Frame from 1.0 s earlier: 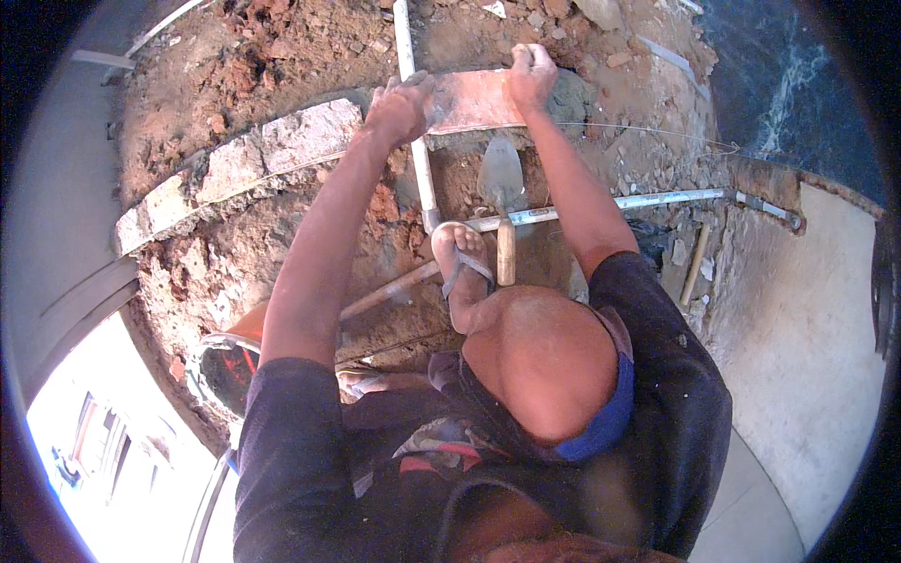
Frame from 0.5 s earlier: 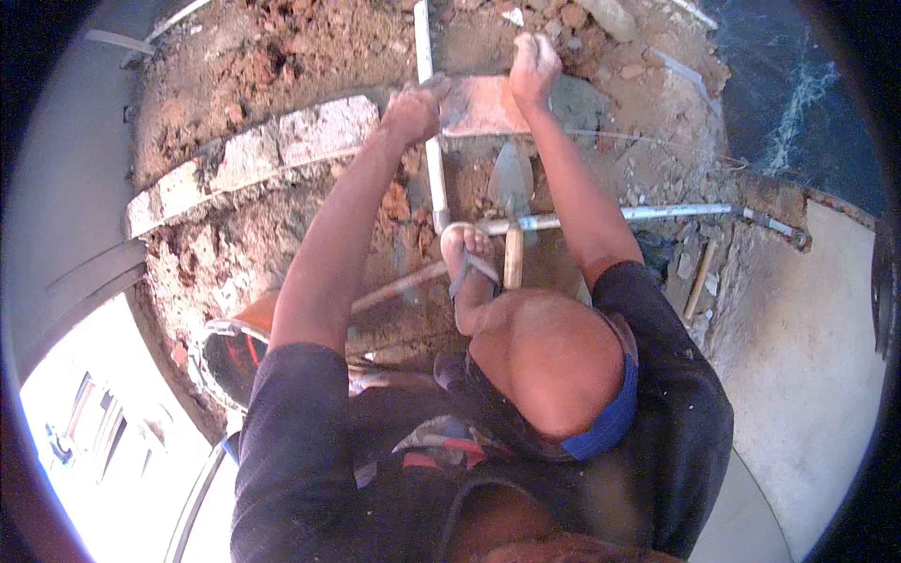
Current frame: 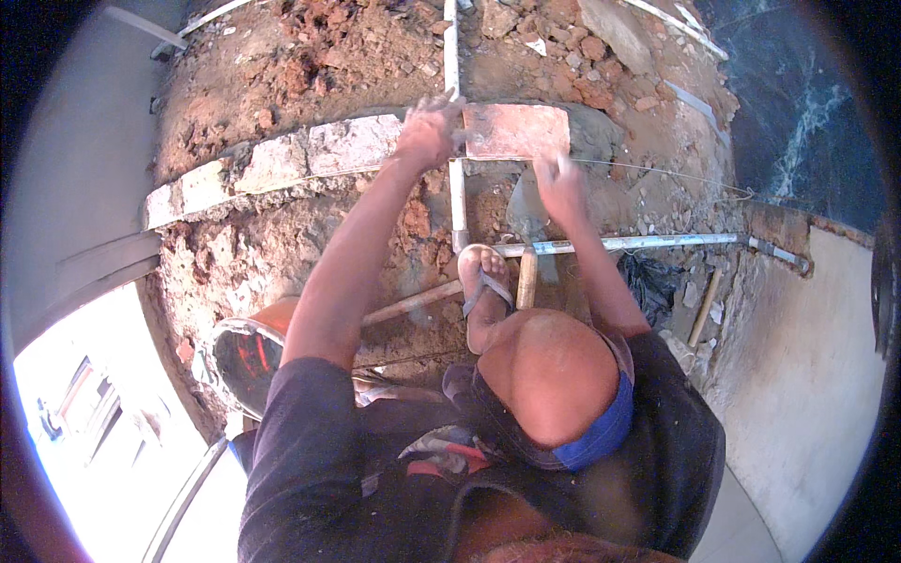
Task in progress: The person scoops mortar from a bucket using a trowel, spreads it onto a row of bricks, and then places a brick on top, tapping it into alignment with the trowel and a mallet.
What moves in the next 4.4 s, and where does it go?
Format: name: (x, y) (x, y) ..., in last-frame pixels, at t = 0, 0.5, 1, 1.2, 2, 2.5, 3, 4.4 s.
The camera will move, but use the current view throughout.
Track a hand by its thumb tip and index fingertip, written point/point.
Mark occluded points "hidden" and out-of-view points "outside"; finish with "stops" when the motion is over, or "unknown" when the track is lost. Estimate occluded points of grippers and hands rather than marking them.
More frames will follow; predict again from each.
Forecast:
wooden-handled trowel: (527, 214) (531, 212) (473, 209) (468, 214) (501, 222) (345, 200) (288, 253) (309, 263)
orange mortar bucket: (253, 360) (253, 360) (270, 372) (270, 371) (270, 365) (249, 386) (234, 340) (225, 331)
left hand: (467, 134)/(461, 97) (193, 292)/(176, 285) (205, 364)/(209, 359) (209, 366)/(215, 364) (208, 361)/(217, 366) (175, 339)/(194, 337) (191, 280)/(208, 283) (186, 270)/(203, 269)
right hand: (537, 161)/(546, 164) (522, 269)/(539, 258) (527, 264)/(543, 248) (525, 267)/(539, 251) (523, 274)/(532, 253) (469, 226)/(451, 184) (286, 229)/(293, 216) (318, 262)/(328, 249)

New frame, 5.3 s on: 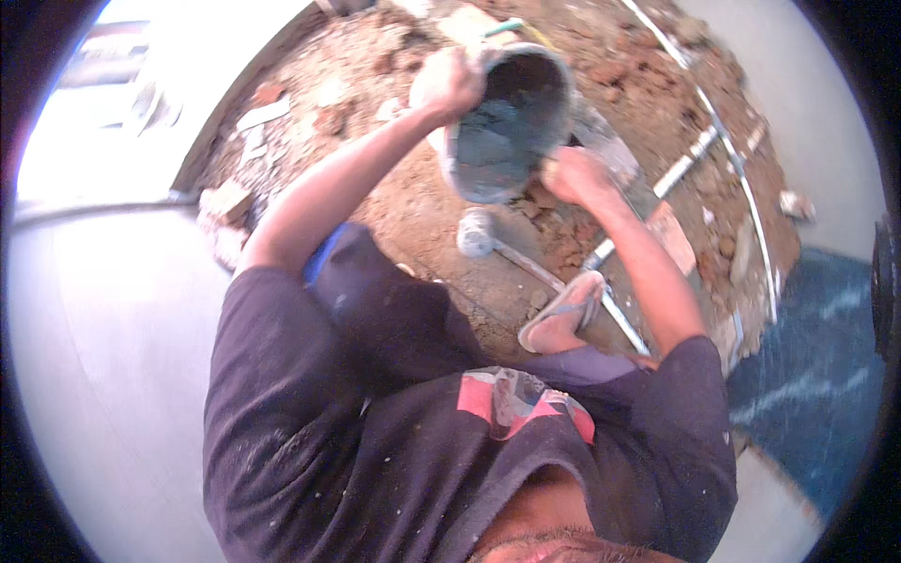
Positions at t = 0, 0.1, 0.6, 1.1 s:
wooden-handled trowel: (524, 166) (511, 166) (495, 149) (493, 123)
orange mortar bucket: (504, 124) (499, 123) (498, 116) (487, 106)
left hand: (485, 51)/(466, 63) (472, 49)/(455, 63) (463, 37)/(452, 52) (446, 28)/(440, 46)
right hand: (555, 172)/(561, 173) (529, 179)/(539, 181) (530, 178)/(524, 180) (528, 156)/(527, 167)

